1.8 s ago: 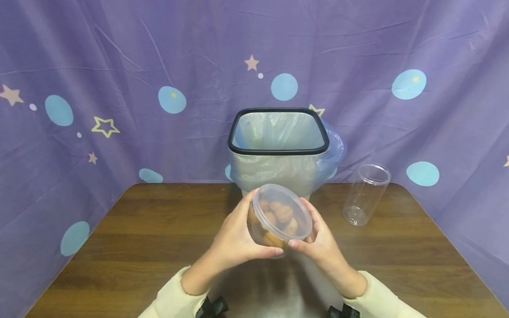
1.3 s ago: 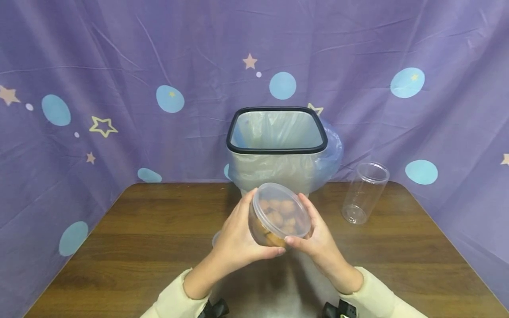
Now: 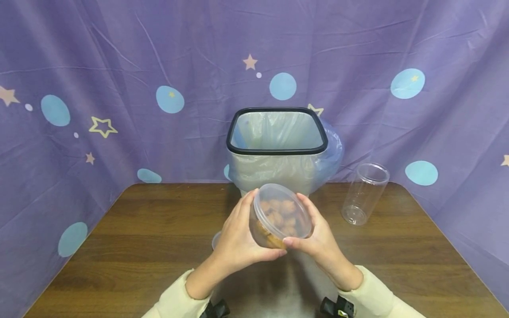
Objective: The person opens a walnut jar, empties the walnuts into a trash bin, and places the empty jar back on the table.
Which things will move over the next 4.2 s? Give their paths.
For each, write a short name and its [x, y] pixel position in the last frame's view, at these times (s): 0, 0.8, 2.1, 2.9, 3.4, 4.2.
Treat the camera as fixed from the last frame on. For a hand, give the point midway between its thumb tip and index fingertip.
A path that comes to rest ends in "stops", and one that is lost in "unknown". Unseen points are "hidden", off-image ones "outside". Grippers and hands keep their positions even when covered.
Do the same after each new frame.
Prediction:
clear plastic jar of walnuts: [276, 223] [277, 223] [279, 235] [280, 247] [280, 250] [273, 235]
large translucent round lid: [283, 211] [283, 210] [285, 218] [286, 229] [286, 232] [279, 220]
left hand: [266, 220] [266, 218] [266, 223] [263, 233] [265, 236] [262, 226]
right hand: [284, 215] [284, 213] [289, 216] [292, 225] [293, 227] [297, 219]

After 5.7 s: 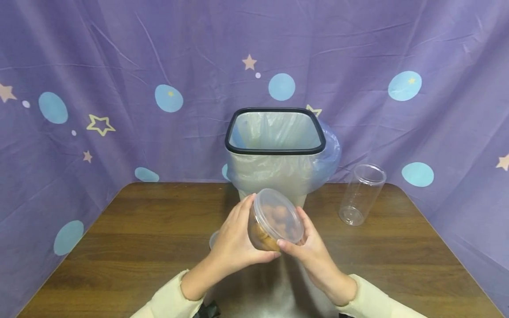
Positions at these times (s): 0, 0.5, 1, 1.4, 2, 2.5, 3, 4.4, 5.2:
clear plastic jar of walnuts: [272, 225] [272, 225] [271, 226] [271, 232] [268, 239] [269, 244] [272, 246] [269, 225] [270, 226]
large translucent round lid: [279, 216] [279, 215] [278, 216] [278, 220] [276, 226] [276, 231] [277, 232] [276, 215] [278, 215]
left hand: [261, 224] [261, 224] [260, 224] [260, 226] [257, 231] [256, 234] [257, 235] [259, 224] [261, 224]
right hand: [283, 221] [281, 220] [281, 222] [282, 224] [281, 229] [282, 231] [285, 230] [284, 222] [281, 221]

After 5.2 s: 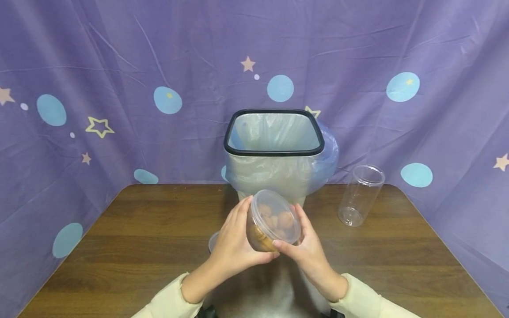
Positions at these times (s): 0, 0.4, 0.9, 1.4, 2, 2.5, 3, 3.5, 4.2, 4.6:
clear plastic jar of walnuts: [270, 227] [270, 228] [271, 231] [273, 239] [273, 240] [271, 237] stops
large translucent round lid: [277, 216] [277, 217] [277, 220] [280, 226] stops
right hand: [280, 222] [282, 221] [284, 222] [287, 225] [288, 226] [288, 226] [287, 235] [287, 233] [285, 231] [283, 230]

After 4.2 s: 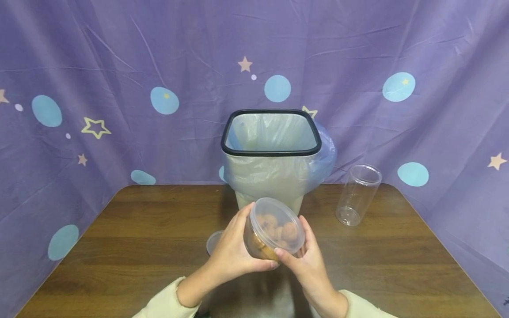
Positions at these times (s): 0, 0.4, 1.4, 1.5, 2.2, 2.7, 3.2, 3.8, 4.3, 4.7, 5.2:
clear plastic jar of walnuts: [270, 236] [270, 236] [269, 239] [269, 239] [263, 239] [260, 239] [254, 235] [252, 233] [252, 231] [251, 229] [253, 224]
large translucent round lid: [278, 225] [276, 224] [278, 225] [280, 225] [302, 223] [319, 221] [321, 224] [314, 236] [307, 253] [307, 259] [304, 264]
left hand: [261, 232] [261, 232] [259, 235] [258, 235] [251, 234] [247, 233] [242, 231] [240, 229] [239, 228] [238, 226] [239, 220]
right hand: [283, 231] [281, 230] [286, 231] [287, 230] [309, 229] [325, 228] [327, 229] [320, 236] [312, 248] [312, 253] [311, 248]

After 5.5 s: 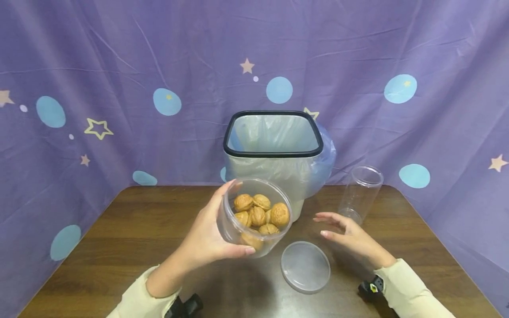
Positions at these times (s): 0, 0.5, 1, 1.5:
clear plastic jar of walnuts: [254, 218] [250, 204] [244, 183] [230, 153]
left hand: [241, 214] [237, 199] [230, 180] [215, 149]
right hand: [313, 224] [326, 181] [321, 136] [307, 125]

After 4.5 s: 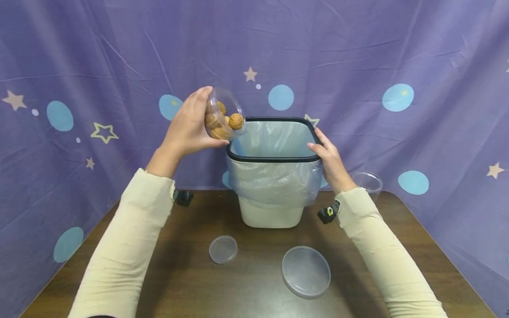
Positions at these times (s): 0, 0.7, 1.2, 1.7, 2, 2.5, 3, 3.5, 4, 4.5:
clear plastic jar of walnuts: [221, 117] [222, 116] [222, 115] [225, 115] stops
left hand: [214, 116] [215, 116] [217, 116] [220, 116] [221, 115] stops

